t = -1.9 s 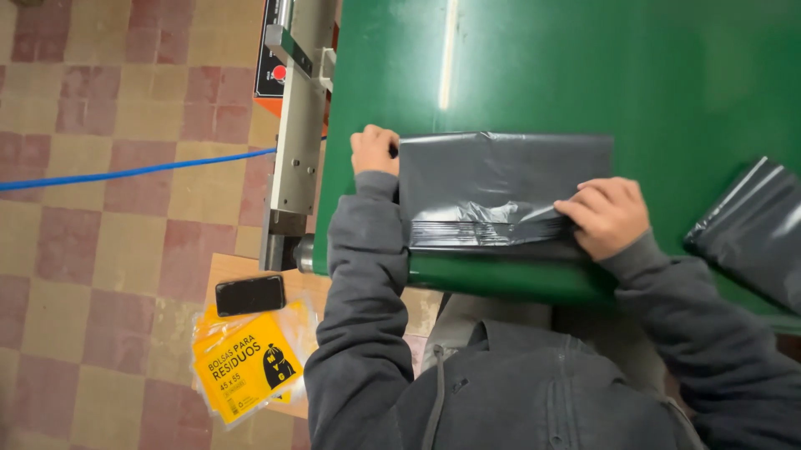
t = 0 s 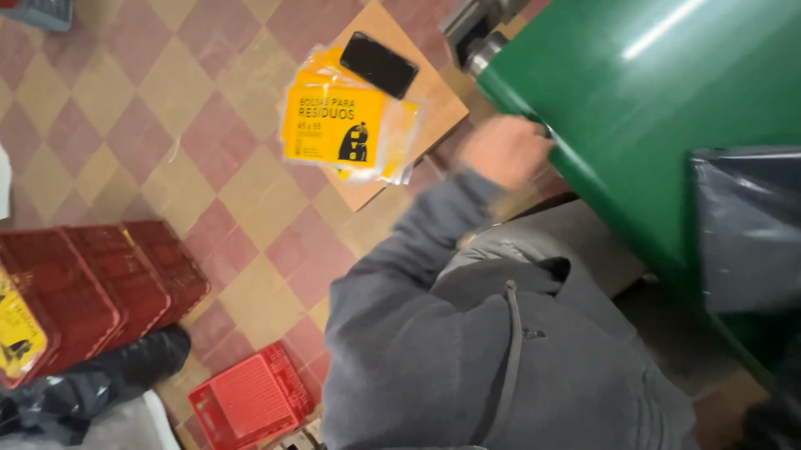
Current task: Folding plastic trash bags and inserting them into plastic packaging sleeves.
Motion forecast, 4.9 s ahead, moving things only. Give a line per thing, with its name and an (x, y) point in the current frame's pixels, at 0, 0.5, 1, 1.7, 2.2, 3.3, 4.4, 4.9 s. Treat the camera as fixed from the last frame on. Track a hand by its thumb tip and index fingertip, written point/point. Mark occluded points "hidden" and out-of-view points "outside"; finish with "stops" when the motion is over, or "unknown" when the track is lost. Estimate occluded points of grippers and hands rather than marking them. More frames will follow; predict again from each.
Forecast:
folded black trash bags: hidden hidden hidden (711, 313) (670, 277) outside (724, 285) hidden
yellow printed packaging sleeve: (335, 125) (347, 126) (337, 90) (777, 141) outside outside (688, 302) (768, 236)
yellow printed packaging sleeve: hidden hidden (315, 162) (315, 162) (315, 162) (315, 162) (315, 162) (359, 103)
left hand: (544, 149)/(536, 142) (382, 132)/(378, 132) (357, 107)/(361, 103) (698, 203)/(700, 192) (746, 223)/(761, 212) (767, 206)/(800, 174) (686, 281)/(728, 247) (405, 130)/(389, 113)

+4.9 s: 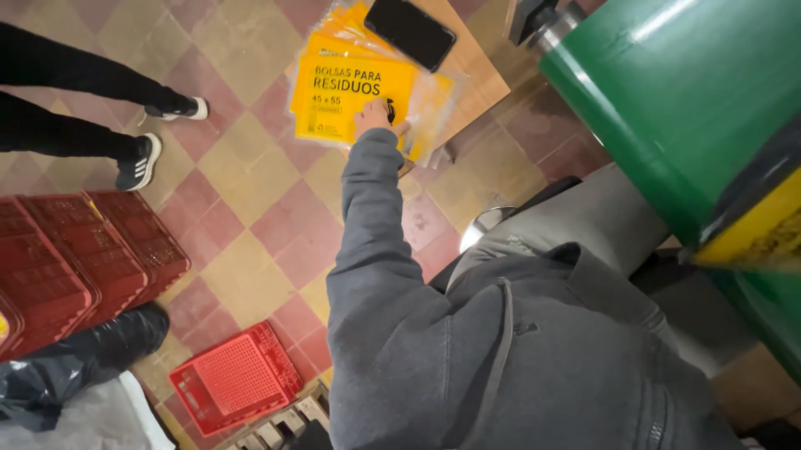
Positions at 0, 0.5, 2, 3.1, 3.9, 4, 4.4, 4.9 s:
folded black trash bags: hidden hidden outside (755, 315) (771, 306) (779, 311) outside outside
yellow printed packaging sleeve: (354, 98) (351, 134) outside outside outside outside outside outside
left hand: (405, 123)/(387, 106) (387, 142)/(383, 146) outside outside outside outside outside outside

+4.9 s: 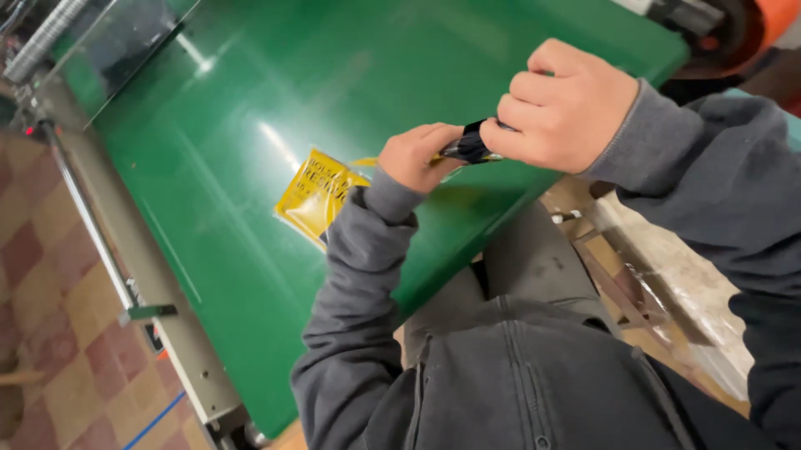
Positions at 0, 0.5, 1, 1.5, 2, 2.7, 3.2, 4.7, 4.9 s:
folded black trash bags: (472, 143) (655, 100) (676, 157) (643, 205) (678, 257) hidden hidden hidden hidden
yellow printed packaging sleeve: (318, 198) (318, 198) (318, 198) (318, 198) (318, 198) (318, 198) (318, 198) (324, 190) (334, 214)
yellow printed packaging sleeve: (438, 159) (583, 196) (617, 235) (617, 248) (613, 277) (663, 220) (670, 227) (755, 182) (738, 165)
left hand: (460, 160)/(461, 133) (521, 163)/(535, 151) (536, 183)/(564, 164) (524, 222)/(523, 212) (555, 254)/(552, 235) (695, 135)/(681, 116) (677, 144)/(670, 139) (356, 176)/(366, 168) (348, 195)/(348, 192)
right hand: (514, 125)/(504, 123) (661, 190)/(686, 158) (743, 245)/(762, 248) (732, 236)/(768, 235) outside (776, 234)/outside (795, 227)/outside outside outside

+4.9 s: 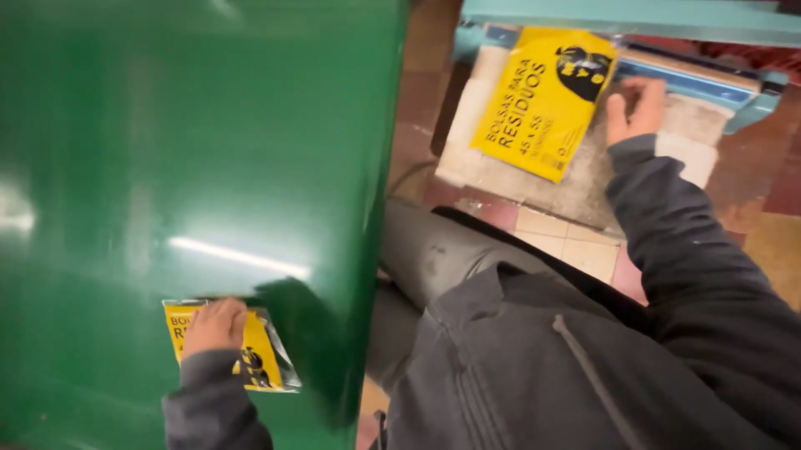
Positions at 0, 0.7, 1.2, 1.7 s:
yellow printed packaging sleeve: (232, 345) (650, 195) (679, 145) (679, 118)
left hand: (241, 312)/(240, 308) (584, 128)/(583, 124) (655, 69)/(641, 65) (628, 77)/(626, 29)
right hand: (620, 92)/(633, 83) outside/(683, 159) (755, 94)/(748, 96) (752, 68)/(766, 62)

